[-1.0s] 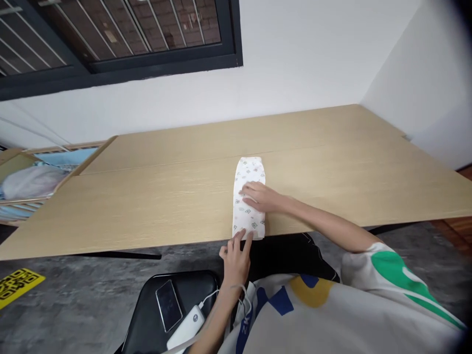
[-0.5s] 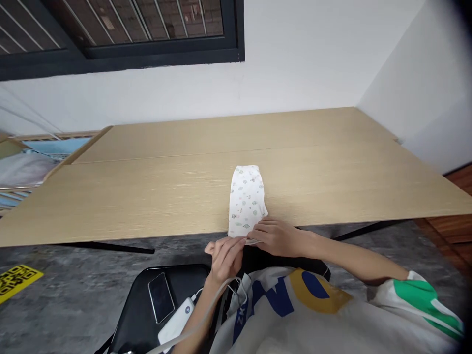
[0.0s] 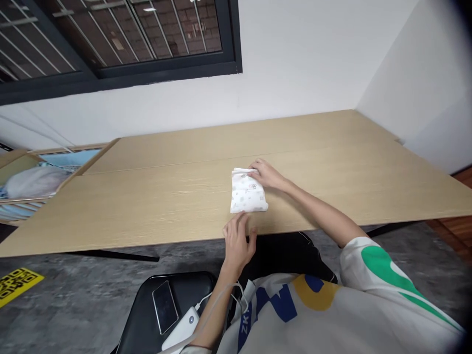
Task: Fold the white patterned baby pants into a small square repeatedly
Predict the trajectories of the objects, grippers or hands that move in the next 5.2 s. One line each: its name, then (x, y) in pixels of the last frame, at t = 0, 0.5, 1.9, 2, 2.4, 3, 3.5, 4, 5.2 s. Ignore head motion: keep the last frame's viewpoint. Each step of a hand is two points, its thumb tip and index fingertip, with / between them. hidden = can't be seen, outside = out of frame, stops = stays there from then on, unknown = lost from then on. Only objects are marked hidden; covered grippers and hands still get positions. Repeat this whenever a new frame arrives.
white patterned baby pants: (249, 192) (247, 191) (253, 201) (259, 207) (268, 209) (264, 200) (265, 199) (264, 200) (269, 199)
left hand: (252, 228)/(250, 217) (259, 223)/(252, 211) (266, 238)/(257, 219) (267, 244)/(258, 224) (255, 224)/(256, 221) (251, 208)/(244, 202) (269, 211)/(262, 192) (267, 212)/(248, 195) (266, 211)/(256, 200)
right hand: (248, 174)/(248, 173) (234, 207)/(226, 196) (269, 237)/(259, 208) (277, 238)/(265, 217) (286, 216)/(282, 214) (277, 192)/(278, 187) (264, 209)/(260, 190) (276, 205)/(276, 188) (269, 184)/(273, 172)

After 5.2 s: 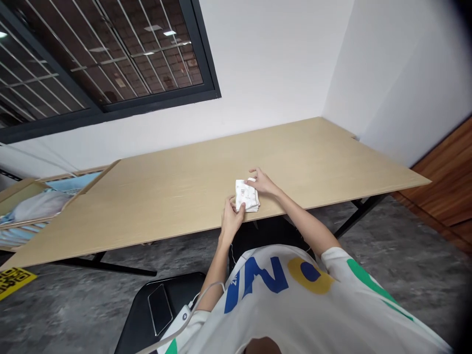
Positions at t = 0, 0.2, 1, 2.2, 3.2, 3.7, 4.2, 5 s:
white patterned baby pants: (247, 196) (246, 193) (247, 192) (304, 205) (366, 202) (372, 229) (331, 218) (254, 190)
left hand: (242, 204)/(235, 196) (243, 204)/(236, 199) (261, 210)/(253, 199) (299, 213)/(295, 210) (366, 215)/(369, 205) (347, 208)/(354, 208) (283, 185)/(289, 178) (208, 174)/(218, 167)
right hand: (245, 182)/(249, 173) (245, 178)/(247, 172) (245, 188)/(239, 182) (307, 191)/(306, 189) (368, 220)/(375, 192) unknown

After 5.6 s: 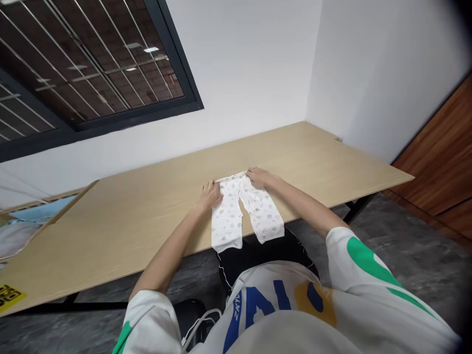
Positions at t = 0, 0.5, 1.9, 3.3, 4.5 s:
white patterned baby pants: (243, 203) (241, 197) (226, 210) (221, 207) (221, 207)
left hand: (222, 194)/(219, 185) (226, 184)/(224, 179) (220, 234)/(224, 247) (235, 249)/(231, 237) (235, 249)/(232, 236)
right hand: (252, 178)/(247, 178) (249, 173)/(245, 170) (218, 171)/(216, 166) (215, 227)/(205, 221) (216, 194)/(211, 186)

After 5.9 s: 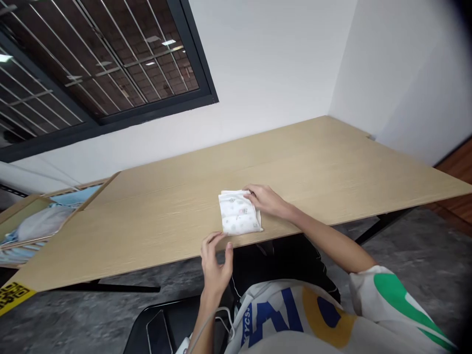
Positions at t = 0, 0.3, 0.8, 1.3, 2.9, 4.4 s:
white patterned baby pants: (240, 212) (243, 209) (243, 209) (243, 209) (249, 214) (250, 213)
left hand: (228, 244)/(224, 235) (245, 242)/(242, 227) (255, 246)/(247, 236) (254, 244)/(249, 227) (236, 221)/(232, 213) (251, 228)/(244, 212)
right hand: (245, 195)/(240, 194) (248, 189)/(246, 191) (229, 241)/(218, 234) (237, 206)/(230, 198) (260, 207)/(259, 198) (263, 222)/(253, 203)

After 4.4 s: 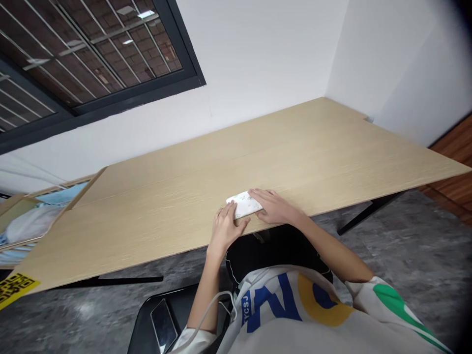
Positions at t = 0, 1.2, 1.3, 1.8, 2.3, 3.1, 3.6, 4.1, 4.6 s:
white patterned baby pants: (244, 205) (235, 197) (235, 197) (235, 197) (238, 199) (362, 248) (341, 238) (337, 234) (316, 238)
left hand: (246, 219)/(238, 204) (251, 219)/(246, 208) (250, 219)/(246, 210) (246, 216)/(244, 207) (232, 207)/(229, 211) (363, 284)/(351, 255) (337, 247)/(339, 237) (338, 242)/(334, 234) (259, 210)/(261, 209)
right hand: (258, 212)/(247, 193) (223, 219)/(214, 212) (226, 219)/(219, 214) (235, 192)/(229, 181) (240, 190)/(238, 188) (356, 218)/(362, 211) (338, 228)/(338, 202) (343, 238)/(338, 204) (362, 216)/(382, 208)

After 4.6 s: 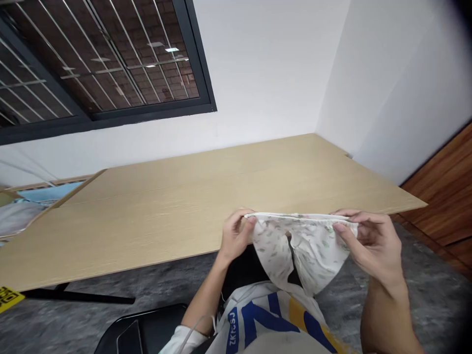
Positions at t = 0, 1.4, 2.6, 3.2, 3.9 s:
white patterned baby pants: (301, 246) (236, 211) (233, 205) (234, 205) (233, 199)
left hand: (254, 219)/(256, 219) (220, 190)/(217, 184) (215, 187)/(216, 182) (215, 186)/(215, 182) (278, 223)/(268, 225)
right hand: (337, 229)/(351, 223) (248, 182)/(246, 183) (246, 174)/(242, 175) (246, 174)/(242, 176) (245, 173)/(240, 170)

